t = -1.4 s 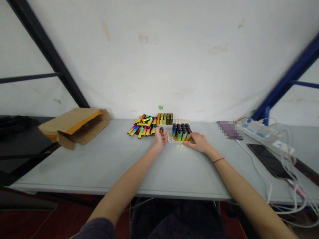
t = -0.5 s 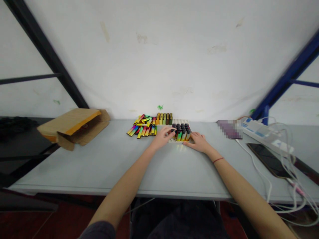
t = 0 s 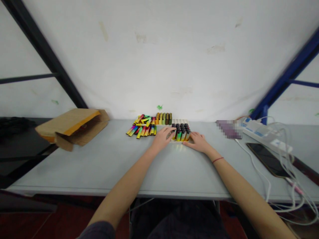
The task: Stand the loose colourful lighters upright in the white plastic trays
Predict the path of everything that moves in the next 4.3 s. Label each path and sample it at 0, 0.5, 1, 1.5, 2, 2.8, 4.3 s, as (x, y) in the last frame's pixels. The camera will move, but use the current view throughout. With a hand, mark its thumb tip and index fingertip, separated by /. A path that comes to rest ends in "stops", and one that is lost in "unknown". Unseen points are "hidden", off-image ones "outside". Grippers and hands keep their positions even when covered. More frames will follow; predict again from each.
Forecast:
grey and gold lighter: hidden hidden (141, 123) (151, 124) (157, 127) (159, 132) (162, 130)
left hand: (174, 133)/(176, 130) (149, 125)/(148, 123) (145, 121)/(145, 121) (155, 122)/(153, 123) (161, 121)/(158, 125) (157, 121)/(160, 131) (162, 121)/(164, 127)

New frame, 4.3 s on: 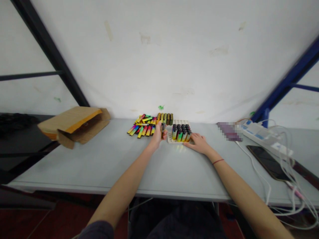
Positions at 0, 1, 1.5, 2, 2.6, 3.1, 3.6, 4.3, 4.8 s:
grey and gold lighter: (163, 130) (174, 135) stops
blue and gold lighter: (134, 131) (134, 131) (133, 130) (133, 129) (144, 121) (158, 125) (160, 128) (160, 131) (161, 132)
left hand: (163, 121)/(165, 127) (176, 137)/(177, 133) (151, 125)/(152, 121) (135, 131)/(134, 132) (149, 121)/(147, 121) (164, 122)/(159, 123) (159, 119)/(162, 128) (158, 123)/(160, 130) (159, 124)/(161, 133)

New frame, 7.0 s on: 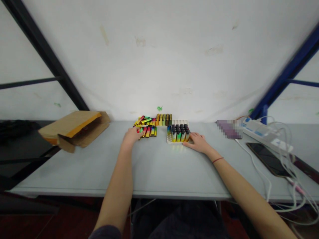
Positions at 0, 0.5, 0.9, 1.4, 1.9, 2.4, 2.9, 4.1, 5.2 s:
green and gold lighter: (141, 133) (140, 133) (139, 132) (140, 131) (149, 123) (160, 127) (161, 128) (160, 131) (158, 130)
left hand: (144, 132)/(140, 130) (145, 134)/(141, 132) (140, 133)/(142, 135) (141, 134)/(141, 136) (149, 119)/(149, 125) (164, 127)/(158, 128) (166, 132)/(163, 127) (159, 123)/(162, 131) (156, 122)/(159, 131)
right hand: (183, 143)/(187, 140) (183, 143)/(187, 140) (183, 143)/(187, 140) (183, 143)/(187, 140) (183, 143)/(187, 140) (183, 143)/(187, 139) (183, 143)/(185, 132) stops

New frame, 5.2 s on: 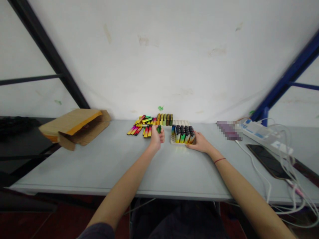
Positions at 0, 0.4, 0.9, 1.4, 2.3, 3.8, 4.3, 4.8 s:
green and gold lighter: (159, 130) (164, 129) (175, 134) stops
red and gold lighter: (146, 132) (146, 132) (146, 132) (146, 132) (146, 132) (147, 134) (146, 136) (145, 144)
left hand: (157, 122)/(160, 131) (169, 126)/(167, 129) (177, 136)/(178, 133) (173, 133)/(176, 129) (138, 127)/(139, 125) (143, 129)/(144, 127) stops

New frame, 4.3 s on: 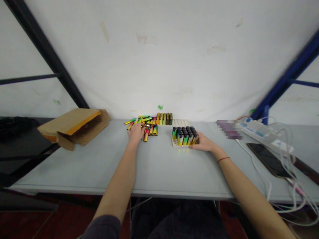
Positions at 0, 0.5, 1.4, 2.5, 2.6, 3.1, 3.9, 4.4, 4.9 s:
grey and gold lighter: hidden (143, 127) (158, 124) (162, 132) (161, 132) (161, 132) (174, 134) stops
red and gold lighter: (146, 135) (144, 143) (144, 143) (144, 143) (144, 143) (144, 143) (144, 143) (144, 143) (148, 143)
left hand: (144, 128)/(144, 125) (145, 127)/(145, 124) (162, 126)/(160, 122) (160, 124)/(162, 134) (159, 125)/(161, 134) (158, 123)/(162, 131) (175, 136)/(175, 132) unknown

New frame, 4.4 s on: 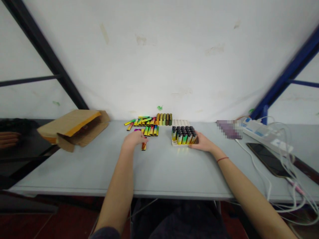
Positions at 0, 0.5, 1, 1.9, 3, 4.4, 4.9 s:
red and gold lighter: (144, 145) (148, 144) (152, 129) (158, 131) (159, 132) (174, 134) (174, 134)

